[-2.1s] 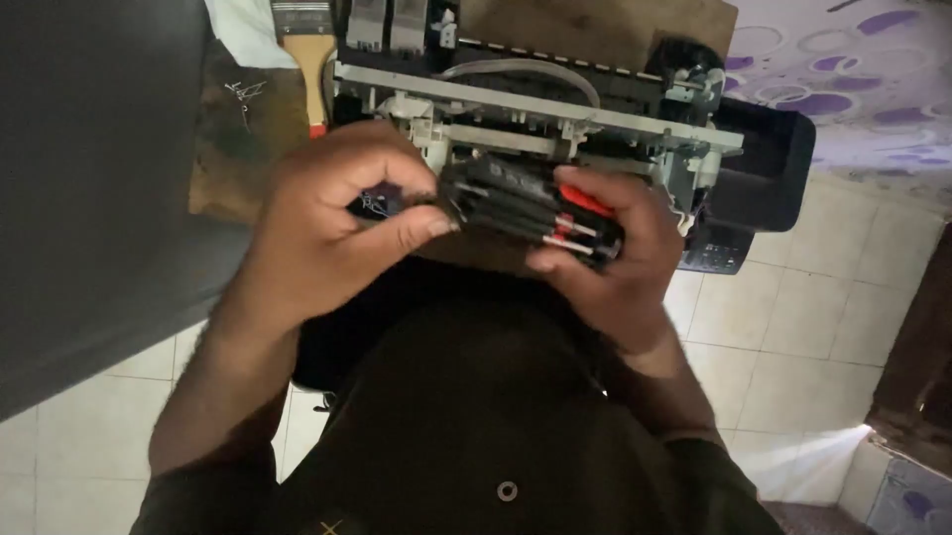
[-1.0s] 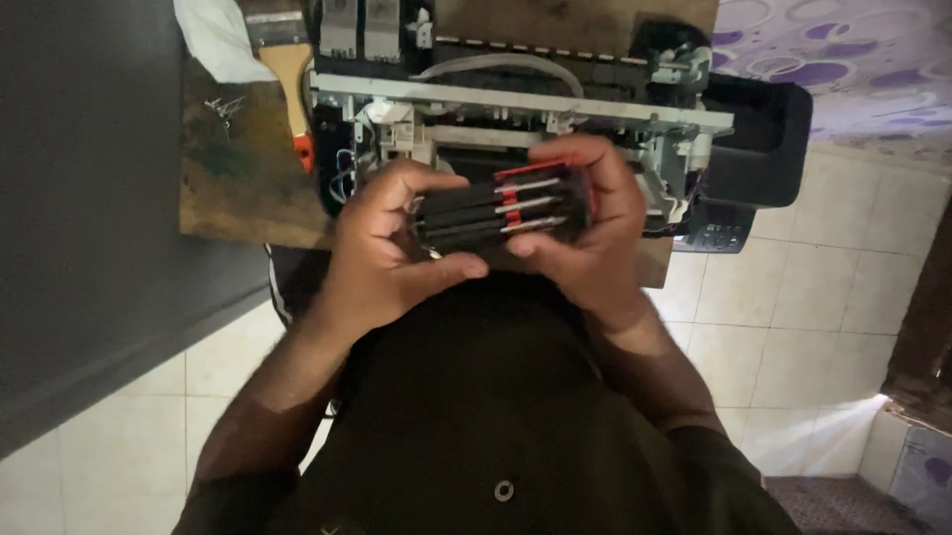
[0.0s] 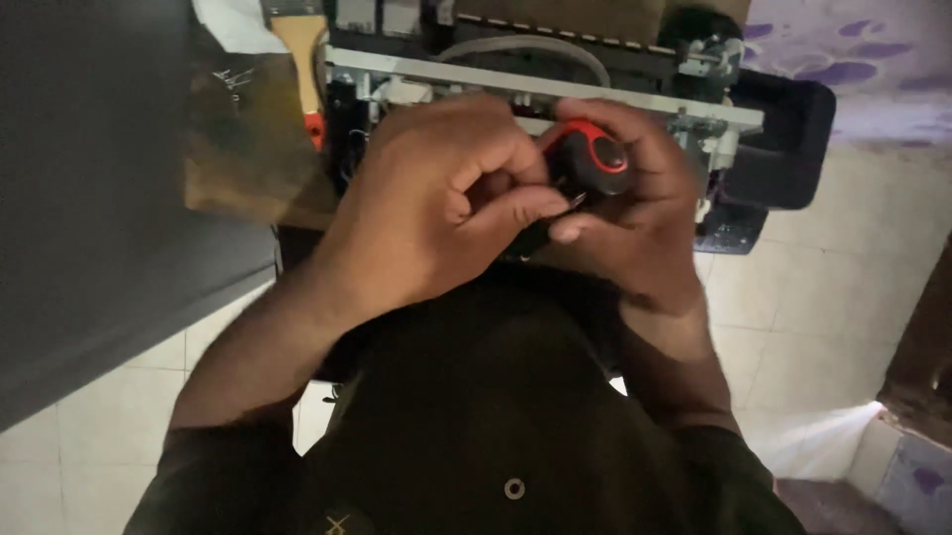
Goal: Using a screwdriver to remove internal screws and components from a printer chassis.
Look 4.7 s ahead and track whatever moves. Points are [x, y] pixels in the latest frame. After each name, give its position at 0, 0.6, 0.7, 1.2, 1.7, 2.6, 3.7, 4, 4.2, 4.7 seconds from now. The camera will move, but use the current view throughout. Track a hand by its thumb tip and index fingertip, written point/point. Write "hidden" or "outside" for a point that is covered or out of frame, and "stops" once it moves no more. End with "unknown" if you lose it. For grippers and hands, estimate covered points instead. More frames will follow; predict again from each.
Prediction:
black and red multi-bit screwdriver: [574, 169] [659, 85] [599, 97] [405, 101] [384, 119] [380, 122] [371, 129] [376, 120] [366, 129] [364, 163]
left hand: [569, 196]/[515, 200] [402, 211]/[387, 224] [417, 197]/[404, 208] [403, 173]/[356, 194] [385, 170]/[381, 161] [385, 159]/[383, 153] [389, 184]/[360, 106] [386, 173]/[382, 119] [390, 176]/[373, 103] [396, 179]/[362, 140]
right hand: [552, 231]/[566, 109] [528, 166]/[607, 22] [516, 163]/[603, 13] [382, 158]/[392, 27] [367, 161]/[356, 66] [360, 165]/[340, 75] [373, 159]/[316, 89] [353, 157]/[355, 76] [324, 174]/[322, 87] [367, 186]/[310, 132]

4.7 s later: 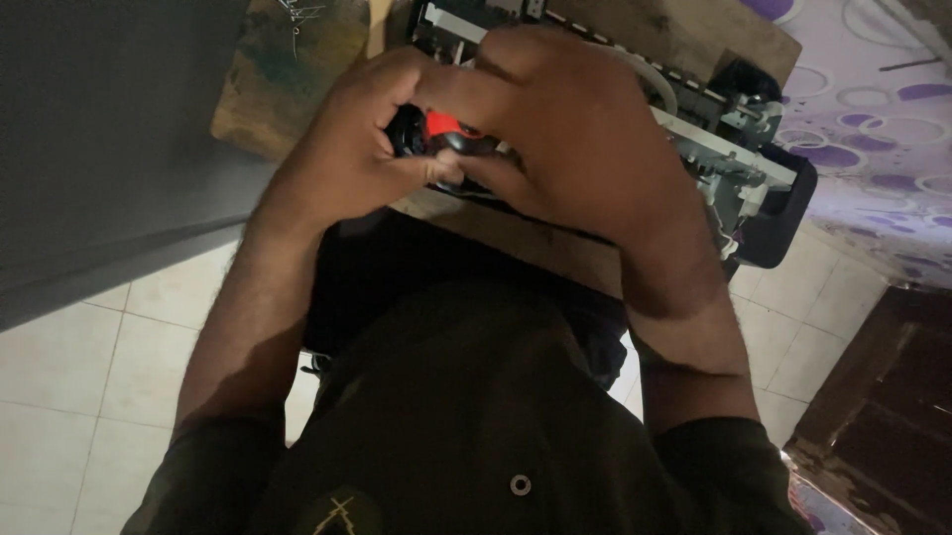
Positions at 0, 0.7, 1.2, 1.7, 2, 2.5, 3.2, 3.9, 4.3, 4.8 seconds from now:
black and red multi-bit screwdriver: [452, 134] [458, 127] [475, 90] [471, 91] [492, 103] [478, 98] [512, 89] [484, 114] [494, 113] [499, 100]
left hand: [471, 158]/[455, 111] [479, 163]/[456, 76] [470, 145]/[462, 57] [463, 124]/[470, 98] [487, 164]/[501, 92] [493, 144]/[483, 99] [494, 154]/[494, 63] [461, 144]/[488, 72] [473, 152]/[479, 54] [476, 168]/[488, 57]
right hand: [448, 158]/[419, 90] [438, 139]/[419, 68] [439, 97]/[469, 35] [432, 117]/[504, 101] [451, 159]/[474, 16] [438, 185]/[448, 10] [445, 96]/outside [511, 128]/[455, 51] [481, 121]/[458, 71] [469, 131]/[496, 21]

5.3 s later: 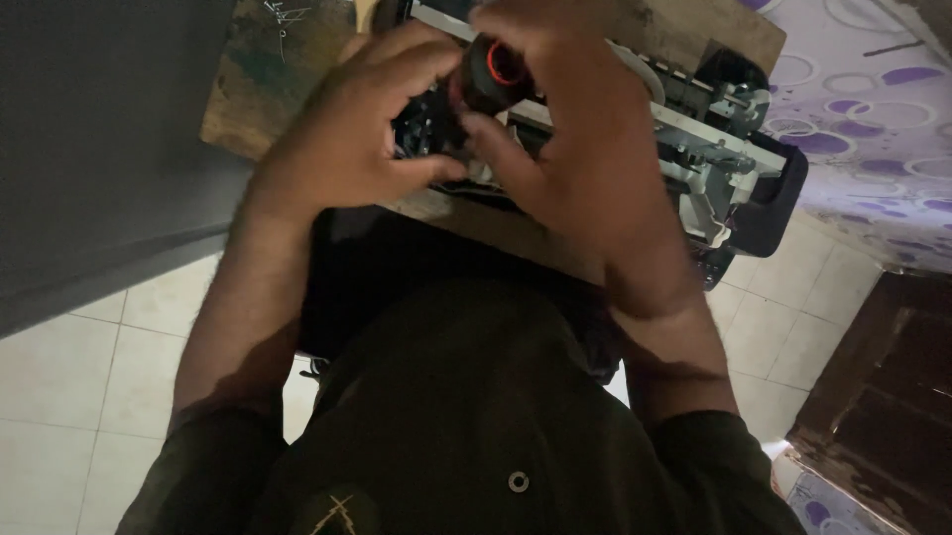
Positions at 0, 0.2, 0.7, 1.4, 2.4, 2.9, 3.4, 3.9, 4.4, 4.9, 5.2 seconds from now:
black and red multi-bit screwdriver: [485, 83] [483, 95] [470, 106] [487, 95] [484, 99] [486, 98] [475, 96] [478, 94] [497, 109] [539, 110] [704, 115]
left hand: [467, 170]/[474, 77] [449, 144]/[463, 86] [453, 151]/[474, 76] [463, 164]/[460, 86] [477, 144]/[449, 90] [476, 143]/[450, 90] [462, 144]/[432, 92] [442, 175]/[433, 81] [446, 173]/[428, 107] [454, 145]/[442, 134] [280, 59]/[284, 53]
right hand: [465, 111]/[484, 25] [493, 121]/[469, 38] [457, 134]/[458, 60] [422, 165]/[480, 23] [484, 104]/[467, 37] [485, 104]/[473, 33] [476, 106]/[473, 34] [496, 96]/[493, 25] [510, 121]/[516, 33] [565, 143]/[606, 41] [720, 140]/[799, 33]

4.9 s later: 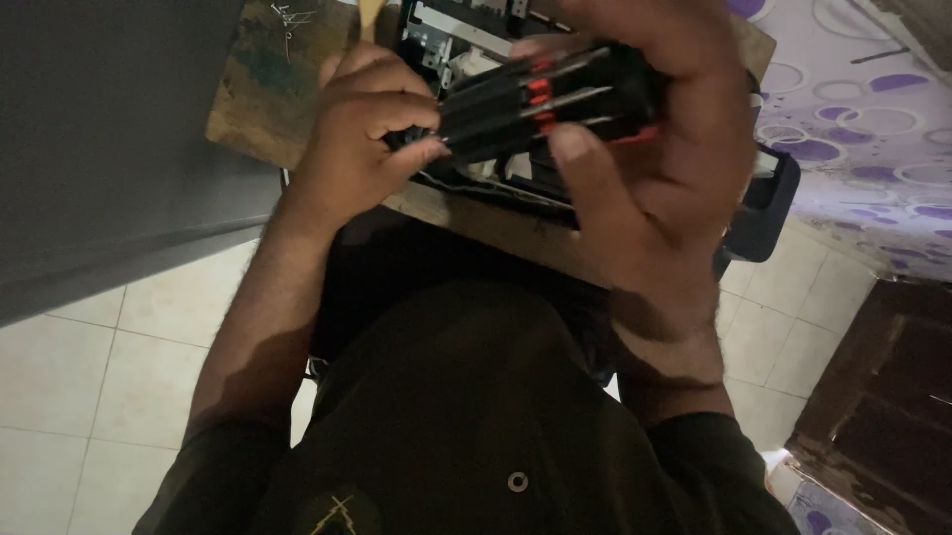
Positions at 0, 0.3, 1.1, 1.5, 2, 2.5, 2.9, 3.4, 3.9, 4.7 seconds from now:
black and red multi-bit screwdriver: [538, 101] [699, 91] [848, 131] [864, 152] [844, 165] [812, 134] outside [888, 157] [931, 200] [914, 219]
left hand: [455, 142]/[443, 131] [284, 58]/[288, 52] [270, 148]/[268, 183] [248, 143]/[278, 180] [409, 209]/[426, 165] [778, 212]/[838, 254] [852, 256]/[947, 282] [837, 247]/[871, 321] [857, 238]/[829, 226] [653, 244]/[681, 205]
right hand: [566, 121]/[605, 19] [714, 112]/[787, 11] [916, 153]/[935, 99] [932, 167]/[916, 138] [903, 180]/outside [692, 156]/[713, 167] [680, 167]/[673, 182] [712, 178]/[651, 162] [879, 239]/[913, 156] [840, 224]/[903, 184]

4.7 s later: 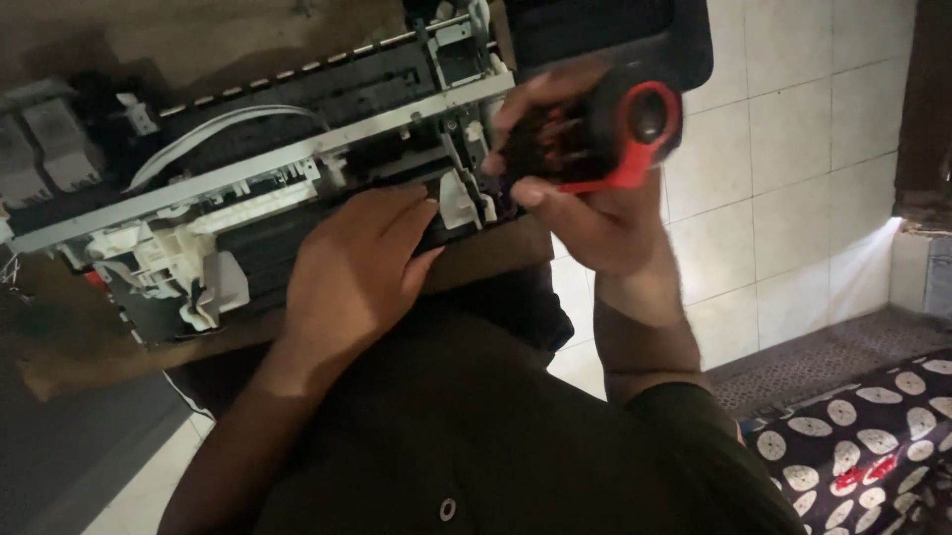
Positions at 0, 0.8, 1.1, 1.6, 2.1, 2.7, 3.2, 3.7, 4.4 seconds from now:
black and red multi-bit screwdriver: [592, 134] [520, 142] [516, 147] [528, 154] [531, 152] [525, 148] [542, 155] [562, 148] [533, 161]
left hand: [439, 255]/[435, 202] [437, 253]/[437, 208] [438, 252]/[435, 209] [440, 254]/[437, 209] [453, 267]/[439, 207] [477, 173]/[472, 174] [497, 177]/[498, 162] [488, 178]/[492, 169] [482, 176]/[477, 188]
right hand: [522, 187]/[543, 106] [470, 191]/[473, 132] [469, 195]/[471, 138] [477, 196]/[478, 136] [489, 186]/[510, 133] [556, 211]/[486, 76] [537, 185]/[530, 65] [558, 182]/[568, 82] [517, 226]/[478, 120]

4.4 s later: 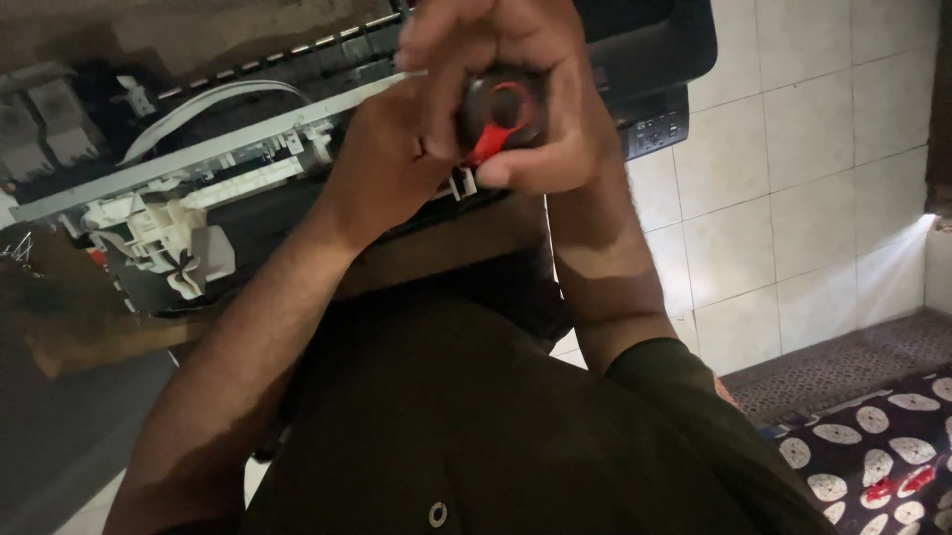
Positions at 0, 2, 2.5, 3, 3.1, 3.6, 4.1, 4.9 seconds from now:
black and red multi-bit screwdriver: [500, 114] [492, 91] [485, 86] [487, 88] [473, 96] [470, 88] [477, 74] [505, 94]
left hand: [459, 142]/[454, 153] [462, 127]/[439, 149] [477, 122]/[443, 150] [460, 133]/[417, 147] [466, 127]/[423, 148] [463, 128]/[447, 138] [470, 119]/[468, 118] [468, 133]/[443, 133]
right hand: [476, 171]/[424, 52] [426, 150]/[444, 56] [422, 155]/[430, 49] [430, 151]/[428, 44] [414, 175]/[433, 45] [395, 166]/[439, 45] [403, 117]/[438, 39] [462, 131]/[438, 61]

